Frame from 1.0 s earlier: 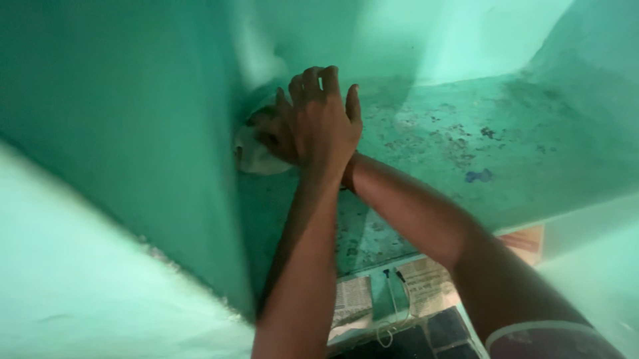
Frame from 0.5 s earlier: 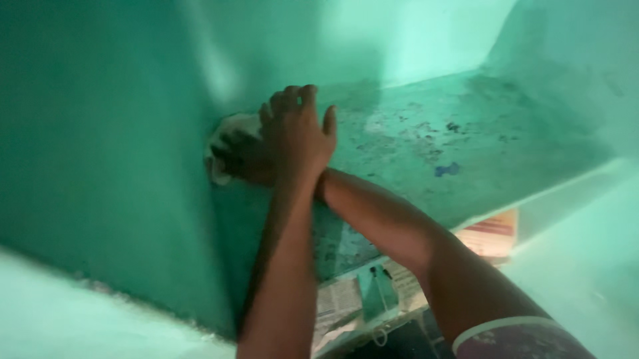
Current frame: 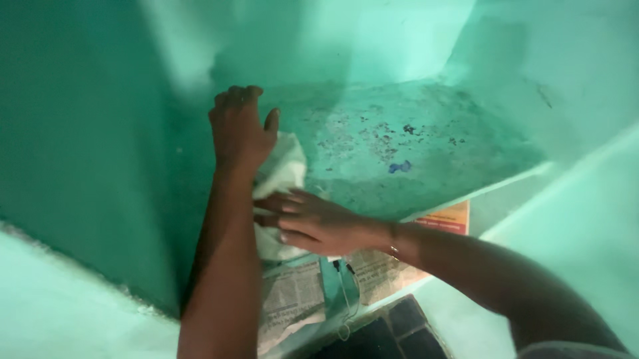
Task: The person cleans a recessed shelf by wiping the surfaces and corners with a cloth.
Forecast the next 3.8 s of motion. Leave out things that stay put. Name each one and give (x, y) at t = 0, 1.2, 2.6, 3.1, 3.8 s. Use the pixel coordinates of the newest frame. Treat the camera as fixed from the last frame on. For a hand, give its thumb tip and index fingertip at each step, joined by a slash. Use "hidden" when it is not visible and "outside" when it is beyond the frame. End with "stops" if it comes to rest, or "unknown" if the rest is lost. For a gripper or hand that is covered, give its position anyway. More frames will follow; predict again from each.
white cleaning cloth: (280, 194) (332, 163) (416, 86) (436, 87) (488, 124)
left hand: (274, 111)/(257, 91) (287, 131)/(275, 112) (283, 130)/(271, 110) (283, 136)/(272, 115) (290, 147)/(280, 127)
right hand: (279, 239)/(260, 223) (330, 159)/(317, 145) (400, 97)/(392, 84) (420, 96)/(422, 90) (476, 127)/(486, 120)

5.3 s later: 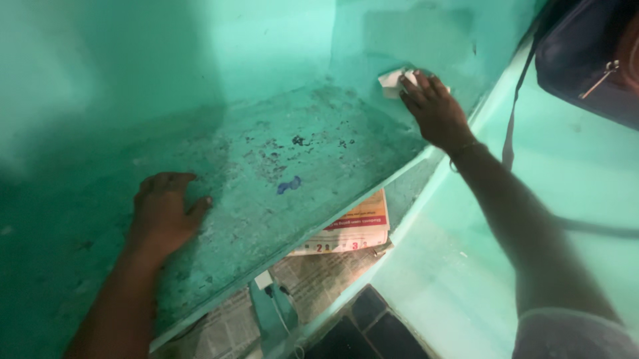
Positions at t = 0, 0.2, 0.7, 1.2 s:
white cleaning cloth: (405, 84) (408, 41) (398, 38) hidden
right hand: (418, 108)/(405, 92) (430, 65)/(411, 48) (410, 61)/(401, 30) outside

